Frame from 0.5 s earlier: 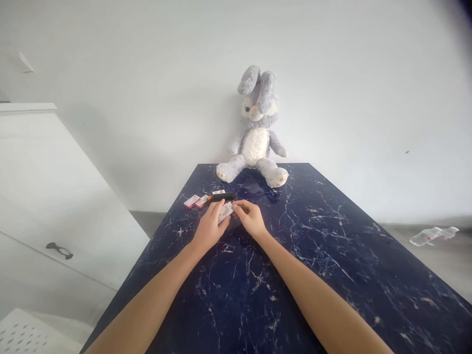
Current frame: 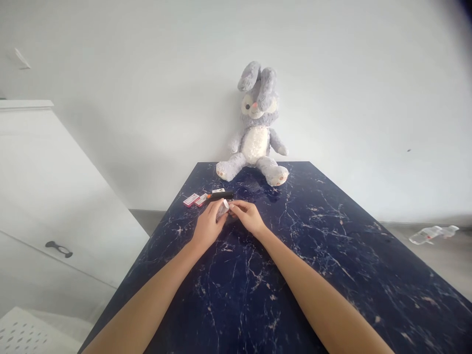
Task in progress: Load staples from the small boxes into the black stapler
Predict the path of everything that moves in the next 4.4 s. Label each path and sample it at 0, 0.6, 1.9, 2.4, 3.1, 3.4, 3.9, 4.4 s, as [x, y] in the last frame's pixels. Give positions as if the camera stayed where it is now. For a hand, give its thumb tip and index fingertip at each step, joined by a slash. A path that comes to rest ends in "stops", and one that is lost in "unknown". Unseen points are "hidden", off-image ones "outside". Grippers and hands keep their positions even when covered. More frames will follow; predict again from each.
black stapler: [223, 197] [223, 197] [224, 202] [229, 204] [230, 204] [231, 206] [228, 207] [228, 219]
small staple box with inner tray: [223, 208] [223, 211] hidden hidden [209, 215] [209, 215] [209, 215] hidden
red and white staple box: [201, 200] [201, 200] [201, 200] [201, 200] [206, 199] [208, 199] [212, 203] hidden
white and black staple box: [218, 191] [218, 191] [218, 191] [218, 191] [224, 195] [223, 197] [223, 197] [218, 215]
left hand: [225, 214]/[226, 200] [223, 215]/[228, 202] [213, 209]/[209, 196] [218, 212]/[216, 200] [220, 191]/[222, 195] [208, 203]/[211, 203] [208, 202]/[208, 193] [217, 208]/[221, 205]
right hand: [232, 205]/[228, 206] [231, 209]/[226, 208] [240, 212]/[244, 196] [241, 210]/[243, 197] [242, 210]/[242, 197] [242, 211]/[241, 199] [242, 210]/[240, 200] [239, 216]/[234, 211]

